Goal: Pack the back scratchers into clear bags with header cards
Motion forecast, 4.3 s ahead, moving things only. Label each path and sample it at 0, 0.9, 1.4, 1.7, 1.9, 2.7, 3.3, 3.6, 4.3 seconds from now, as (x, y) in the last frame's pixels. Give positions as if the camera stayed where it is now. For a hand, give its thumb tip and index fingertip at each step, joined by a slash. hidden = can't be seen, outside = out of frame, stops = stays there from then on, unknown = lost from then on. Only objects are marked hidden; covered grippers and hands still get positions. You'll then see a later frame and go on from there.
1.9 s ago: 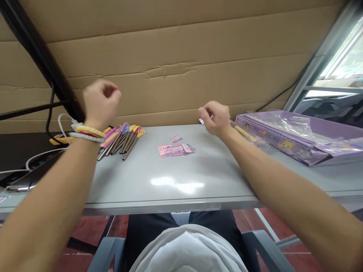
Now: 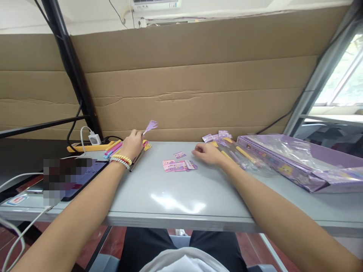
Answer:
purple telescopic back scratcher: (144, 132) (184, 139) (196, 131) (191, 133) (186, 135) (187, 145) (202, 139) stops
left hand: (143, 138)/(143, 136) (158, 144)/(155, 146) (132, 137)/(131, 139) (130, 135)/(122, 143) (132, 133)/(125, 144) (168, 149)/(168, 151) (119, 143)/(115, 143) (115, 154)/(111, 153) (121, 145)/(116, 147)
right hand: (193, 152)/(197, 154) (209, 133)/(214, 139) (266, 122)/(267, 130) (259, 123)/(257, 131) (243, 126)/(242, 133) (193, 143)/(194, 145) (192, 138)/(193, 142) (191, 140)/(193, 145) (190, 141)/(192, 148)

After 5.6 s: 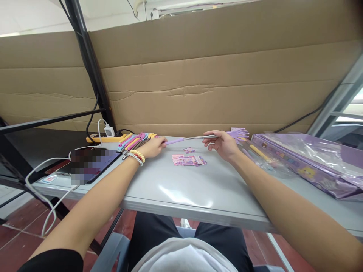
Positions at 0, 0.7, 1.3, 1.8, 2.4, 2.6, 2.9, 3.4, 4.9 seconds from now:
purple telescopic back scratcher: (211, 137) (209, 138) (208, 141) (194, 147) (190, 148) (192, 149) (194, 145) (178, 139) (192, 133)
purple handle grip: (172, 141) (178, 142) (186, 147) (171, 142) (183, 146) (183, 147) hidden hidden hidden
left hand: (165, 144)/(166, 146) (186, 146)/(177, 149) (190, 149)/(182, 155) (170, 142)/(168, 144) (177, 148)/(176, 148) (180, 147)/(178, 148) (187, 147)/(187, 146) (174, 141)/(174, 142) (171, 134)/(171, 136)
right hand: (213, 133)/(205, 135) (213, 136)/(206, 136) (206, 140)/(198, 142) (201, 144)/(201, 150) (192, 151)/(198, 158) (193, 151)/(197, 157) (198, 147)/(201, 146) (230, 147)/(232, 147) (216, 131)/(215, 137)

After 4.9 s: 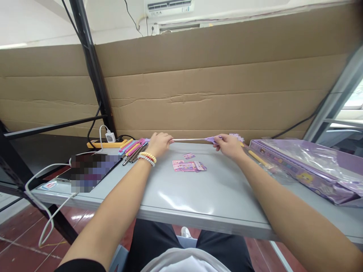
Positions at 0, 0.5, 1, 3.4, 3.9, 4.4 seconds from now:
purple telescopic back scratcher: (192, 139) (205, 132) (202, 135) (199, 135) (203, 136) (198, 136)
left hand: (171, 140)/(171, 142) (147, 136)/(150, 136) (147, 135)/(149, 135) (147, 137)/(146, 138) (151, 138)/(150, 139) (159, 138)/(157, 140)
right hand: (215, 137)/(214, 143) (288, 131)/(279, 133) (275, 133)/(273, 136) (272, 133)/(270, 134) unknown

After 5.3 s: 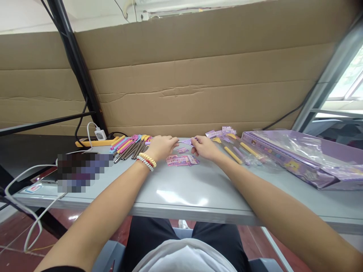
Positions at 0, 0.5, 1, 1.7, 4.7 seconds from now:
purple telescopic back scratcher: (179, 142) (186, 125) (194, 131) (189, 132) (174, 152)
purple handle grip: hidden (112, 129) (121, 134) hidden hidden
left hand: (177, 143)/(175, 142) (131, 129)/(134, 128) (142, 134)/(142, 135) (147, 135)/(148, 136) (176, 155)/(173, 158)
right hand: (191, 140)/(192, 147) (258, 122)/(248, 127) (263, 130)/(258, 129) (247, 126)/(239, 133) (256, 134)/(263, 142)

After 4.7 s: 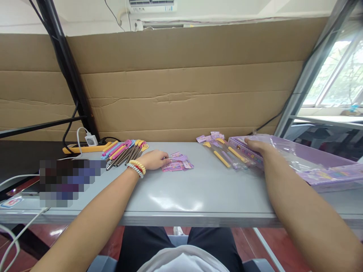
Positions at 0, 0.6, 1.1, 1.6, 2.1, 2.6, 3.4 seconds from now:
purple telescopic back scratcher: (169, 157) (159, 140) (167, 141) (187, 144) (211, 151) (206, 145) (200, 144)
purple handle grip: hidden hidden hidden hidden (226, 163) (223, 164) (218, 166)
clear plastic bag: hidden (190, 121) (189, 160) (193, 165) (193, 165) (188, 152) (182, 145)
left hand: (171, 160)/(167, 163) (159, 143)/(157, 148) (165, 143)/(164, 149) (183, 153)/(186, 141) (182, 168)/(185, 162) (183, 168)/(183, 158) (172, 150)/(177, 137)
right hand: (245, 138)/(251, 146) (198, 133)/(195, 128) (185, 157)/(183, 150) (182, 144)/(185, 156) (199, 147)/(204, 151) (201, 153)/(205, 148) (189, 146)/(198, 149)

